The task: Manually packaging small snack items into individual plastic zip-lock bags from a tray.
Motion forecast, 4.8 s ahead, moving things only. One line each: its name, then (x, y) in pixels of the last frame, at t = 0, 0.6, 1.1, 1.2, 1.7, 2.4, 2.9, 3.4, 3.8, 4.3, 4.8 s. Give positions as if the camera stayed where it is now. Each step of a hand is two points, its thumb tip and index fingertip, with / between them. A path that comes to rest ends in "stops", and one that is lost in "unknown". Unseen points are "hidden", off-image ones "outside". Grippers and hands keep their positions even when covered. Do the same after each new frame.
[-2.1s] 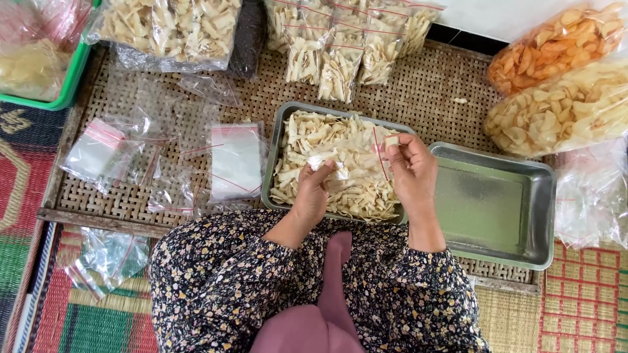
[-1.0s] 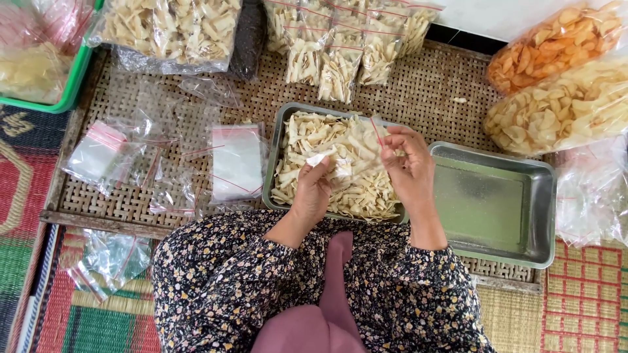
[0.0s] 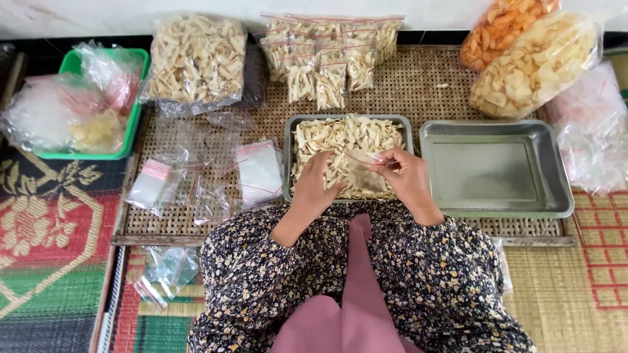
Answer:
clear zip bag of snack strips: (359, 172) (355, 178) (336, 170) (331, 168) (316, 154) (301, 139) (303, 140) (314, 148) (330, 153) (343, 164) (342, 164)
left hand: (345, 183)/(333, 150) (336, 177)/(330, 176) (324, 173)/(322, 176) (320, 171)/(319, 174) (317, 164)/(316, 165) (300, 150)/(301, 150) (303, 151)/(304, 150) (313, 160)/(313, 157) (320, 161)/(325, 161) (328, 161)/(334, 166) (332, 159)/(337, 162)
right hand: (371, 167)/(380, 165) (368, 159)/(367, 155) (369, 185)/(378, 171) (367, 175)/(371, 161) (349, 187)/(357, 155) (310, 184)/(309, 162) (333, 183)/(329, 167) (375, 159)/(376, 153) (382, 151)/(382, 140) (349, 149)/(349, 149) (340, 169)/(347, 169)

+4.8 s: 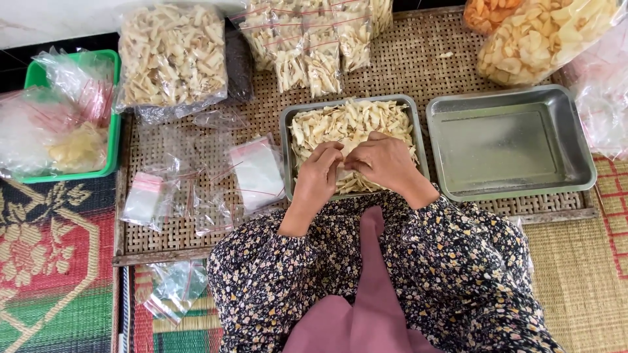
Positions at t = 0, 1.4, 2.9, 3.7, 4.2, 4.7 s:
clear zip bag of snack strips: (347, 159) (321, 137) (353, 162) (344, 145) (301, 134) (305, 135)
left hand: (336, 156)/(342, 159) (321, 152)/(318, 145) (351, 168)/(352, 154) (337, 151)/(339, 140) (298, 141)/(294, 133) (302, 140)/(297, 132)
right hand: (345, 164)/(352, 163) (376, 153)/(375, 153) (367, 138)/(364, 142) (367, 130)/(373, 126) (357, 177)/(352, 167) (370, 156)/(369, 156)

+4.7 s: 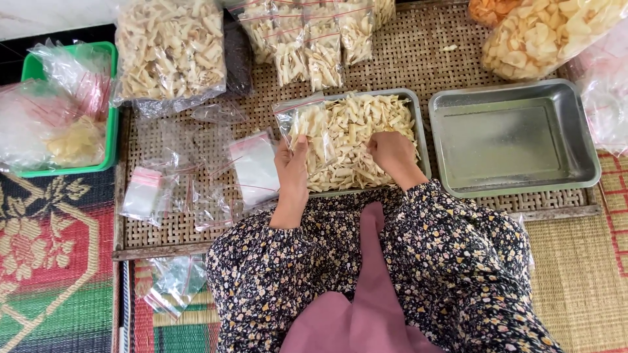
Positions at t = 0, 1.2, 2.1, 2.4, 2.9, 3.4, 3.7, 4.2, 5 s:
clear zip bag of snack strips: (306, 129) (353, 154) (325, 135) (315, 129) (316, 129) (317, 130) (318, 131) (357, 152) (356, 156)
left hand: (303, 135)/(299, 127) (343, 161)/(339, 149) (320, 149)/(317, 139) (311, 142)/(305, 129) (313, 142)/(307, 129) (314, 144)/(308, 131) (315, 140)/(309, 127) (337, 163)/(337, 150) (346, 165)/(348, 154)
right hand: (372, 151)/(371, 152) (366, 133)/(367, 127) (384, 145)/(384, 142) (368, 150)/(368, 127) (367, 149)/(362, 140) (364, 154)/(360, 145) (364, 138)/(359, 134) (380, 124)/(379, 109) (363, 137)/(365, 132)

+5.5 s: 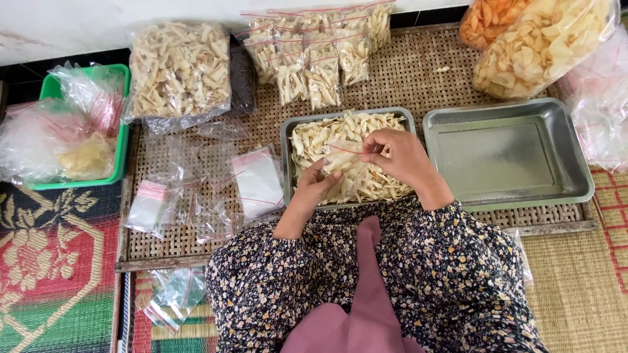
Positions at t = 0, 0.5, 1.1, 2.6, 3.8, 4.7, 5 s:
clear zip bag of snack strips: (345, 165) (341, 167) (335, 170) (341, 181) (356, 116) (381, 35) (380, 22)
left hand: (341, 173)/(342, 160) (327, 160)/(335, 155) (317, 159)/(322, 159) (337, 173)/(339, 171) (345, 144)/(326, 127) (350, 146)/(343, 134) (348, 144)/(342, 134)
right hand: (359, 160)/(365, 156) (359, 154)/(363, 152) (353, 159)/(354, 152) (344, 171)/(349, 170) (377, 117)/(377, 115) (385, 53)/(403, 31) (369, 56)/(384, 53)

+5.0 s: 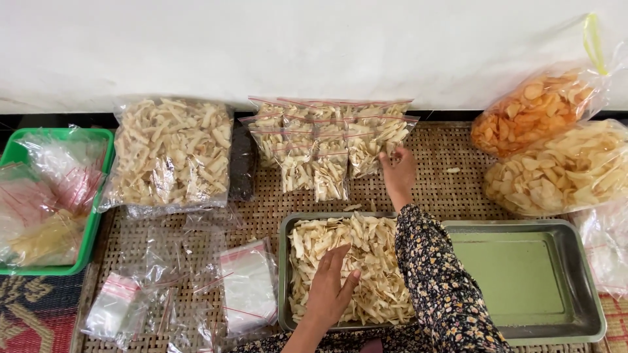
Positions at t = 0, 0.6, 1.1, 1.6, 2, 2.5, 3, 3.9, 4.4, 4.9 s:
sealed zip bag of snack strips: (364, 154) (387, 145) stops
sealed zip bag of snack strips: (331, 176) (331, 176) (331, 176) (332, 179) (369, 150) (365, 154) stops
left hand: (358, 270)/(349, 245) (357, 269)/(350, 247) (358, 268)/(350, 246) (355, 267)/(349, 246) (357, 267)/(350, 246) (354, 266)/(349, 245) (342, 261)/(343, 244) (330, 256)/(331, 240) (261, 270)/(234, 251) (249, 264)/(246, 256)
right hand: (380, 152)/(394, 148) (379, 160)/(388, 157) (391, 162)/(402, 159) (344, 185)/(344, 187) (376, 171)/(375, 169) (341, 184)/(344, 184) (311, 184)/(320, 171) (315, 188)/(320, 179) (377, 244)/(375, 237) (398, 294)/(395, 288)

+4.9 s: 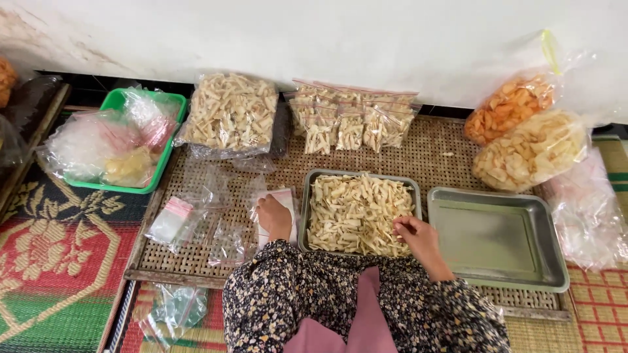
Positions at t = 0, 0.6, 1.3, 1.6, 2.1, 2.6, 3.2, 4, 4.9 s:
empty clear zip bag: (276, 214) (353, 263) (393, 239) (403, 232) (388, 241) (367, 250) (368, 241) (354, 233) (372, 263)
empty clear zip bag: hidden hidden (296, 216) (317, 231) stops
left hand: (276, 211)/(274, 204) (345, 231)/(344, 229) (280, 210)/(264, 212) (366, 275)/(363, 257) (369, 246)/(367, 251) (360, 237)/(352, 251) (356, 245)/(356, 252) (363, 244)/(362, 242) (355, 238)/(354, 244)
right hand: (395, 225)/(393, 224) (387, 230)/(380, 221) (403, 228)/(412, 215) (409, 226)/(420, 215) (385, 232)/(396, 214) (358, 248)/(353, 236) (379, 234)/(378, 232) (366, 249)/(361, 239) (383, 241)/(386, 252)

